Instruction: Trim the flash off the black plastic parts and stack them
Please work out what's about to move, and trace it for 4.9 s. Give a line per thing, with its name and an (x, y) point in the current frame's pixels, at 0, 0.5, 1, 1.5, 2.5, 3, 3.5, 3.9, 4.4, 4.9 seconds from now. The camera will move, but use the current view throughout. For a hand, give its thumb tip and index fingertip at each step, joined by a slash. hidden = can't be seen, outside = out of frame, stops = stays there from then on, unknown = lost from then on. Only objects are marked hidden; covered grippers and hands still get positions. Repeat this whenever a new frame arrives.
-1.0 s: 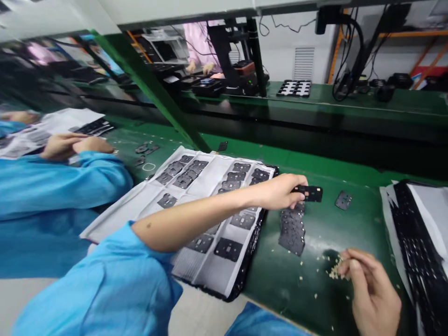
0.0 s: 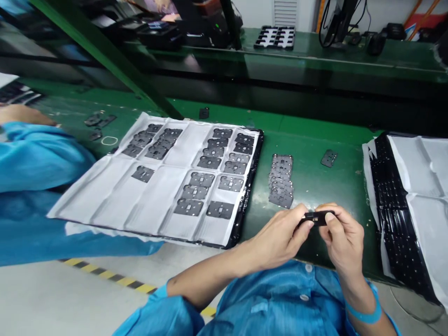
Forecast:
left hand: (312, 224)/(301, 231) (311, 222)/(303, 231) (311, 225)/(301, 231) (309, 224)/(299, 230) (305, 222)/(299, 230) (296, 216)/(291, 226) (298, 213)/(291, 224) (295, 216)/(290, 224) (296, 214)/(290, 224) (288, 225)/(296, 226)
right hand: (325, 211)/(314, 215) (327, 217)/(315, 215) (325, 215)/(313, 216) (325, 215)/(313, 218) (320, 219)/(313, 222) (315, 225)/(308, 223) (315, 224)/(308, 222) (315, 224)/(308, 224) (315, 222)/(309, 225) (324, 213)/(320, 222)

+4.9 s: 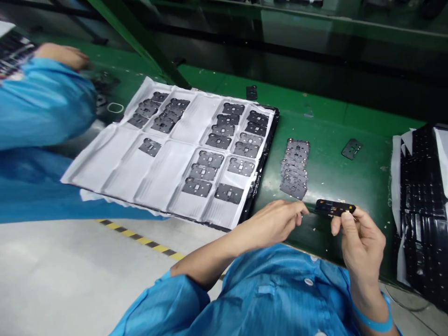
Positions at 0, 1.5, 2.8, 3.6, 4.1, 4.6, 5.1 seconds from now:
black plastic plate with cutouts: (335, 209) (329, 212) (327, 212) (329, 218) (328, 221) (313, 220) (289, 194)
left hand: (300, 218)/(308, 220) (323, 207)/(323, 217) (319, 203)/(323, 214) (320, 206)/(320, 219) (321, 215)/(322, 215) (307, 214)/(299, 219) (283, 192)/(283, 193)
right hand: (343, 211)/(335, 220) (338, 215)/(332, 208) (332, 218)/(328, 212) (338, 215)/(327, 217) (340, 214)/(331, 226) (325, 215)/(320, 228) (325, 214)/(322, 208)

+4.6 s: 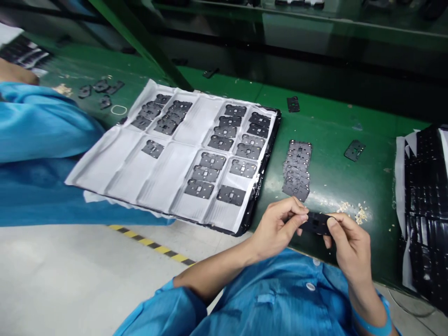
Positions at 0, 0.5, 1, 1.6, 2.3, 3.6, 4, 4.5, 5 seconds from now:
black plastic plate with cutouts: (317, 223) (292, 196) stops
black plastic plate with cutouts: (293, 104) (293, 104) (293, 104) (354, 120) outside (384, 235) (371, 226) (343, 223) (334, 225)
left hand: (311, 217)/(302, 222) (285, 194)/(286, 195) (281, 182)/(282, 186) (314, 110)/(303, 102) (385, 165)/(371, 178) (333, 218)/(327, 228) (334, 215)/(328, 225) (323, 208)/(322, 227) (319, 206)/(313, 228)
right hand: (329, 218)/(324, 231) (329, 217)/(326, 210) (331, 215)/(333, 213) (345, 208)/(340, 208) (346, 202)/(349, 192) (341, 221)/(335, 213) (339, 219)/(333, 213) (338, 223)/(333, 216) (334, 228)/(329, 220)

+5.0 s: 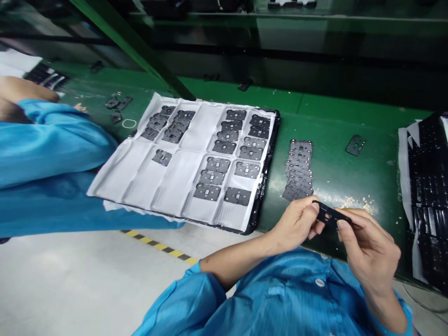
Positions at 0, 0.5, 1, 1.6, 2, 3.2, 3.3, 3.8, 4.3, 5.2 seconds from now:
black plastic plate with cutouts: (332, 216) (333, 216) (331, 218) (339, 210) (335, 210) (333, 214) (331, 213) (326, 212) (302, 220) (293, 198)
left hand: (322, 201)/(318, 223) (322, 211)/(319, 226) (318, 207)/(317, 227) (321, 220)/(319, 225) (324, 206)/(331, 201) (329, 203)/(328, 211) (327, 203)/(327, 210) (324, 209)/(318, 207) (294, 214)/(294, 220) (281, 175)/(283, 179)
right hand: (338, 222)/(333, 214) (340, 222)/(335, 215) (337, 223)/(332, 215) (347, 215)/(343, 209) (344, 216)/(340, 210) (340, 219)/(335, 213) (339, 221)/(334, 214) (334, 214)/(330, 209) (312, 223)/(304, 217) (312, 219)/(304, 212)

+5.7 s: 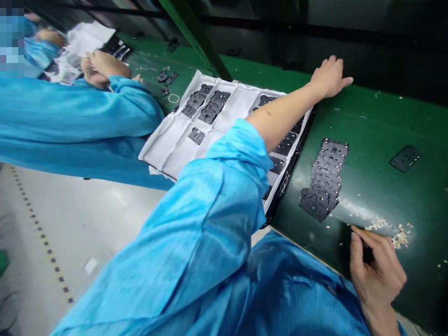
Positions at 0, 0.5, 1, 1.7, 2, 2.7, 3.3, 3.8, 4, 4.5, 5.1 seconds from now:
black plastic plate with cutouts: (343, 65) (348, 59) (400, 114) hidden hidden hidden hidden hidden hidden (393, 294) (401, 276)
left hand: (349, 79)/(333, 84) (347, 85)/(346, 75) (387, 106)/(374, 118) (370, 251)/(351, 252) (366, 251)/(352, 256) (362, 244)/(345, 248) (359, 243)/(345, 251) (355, 234)/(343, 247) (348, 222)/(340, 244) (342, 218)/(332, 233) (340, 237)/(346, 228)
right hand: (351, 235)/(349, 230) (349, 233)/(347, 228) (374, 239)/(371, 228) (378, 255)/(373, 246) (385, 248)/(369, 242) (375, 244)/(360, 239) (371, 243)/(357, 241) (371, 244)/(361, 243) (363, 247)/(354, 239) (356, 249)/(348, 236) (372, 244)/(364, 247)

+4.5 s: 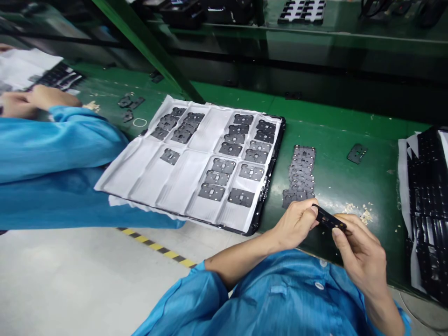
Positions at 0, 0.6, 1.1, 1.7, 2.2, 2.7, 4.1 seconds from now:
left hand: (318, 206)/(312, 223) (318, 223)/(322, 215) (328, 208)/(331, 212) (326, 207)/(330, 212) (326, 207)/(327, 216) (327, 205)/(327, 216) (325, 212)/(323, 222)
right hand: (333, 231)/(324, 220) (343, 222)/(339, 227) (340, 218)/(331, 214) (340, 224)/(331, 212) (342, 222)/(337, 218) (341, 222)/(336, 216) (340, 221)/(332, 219)

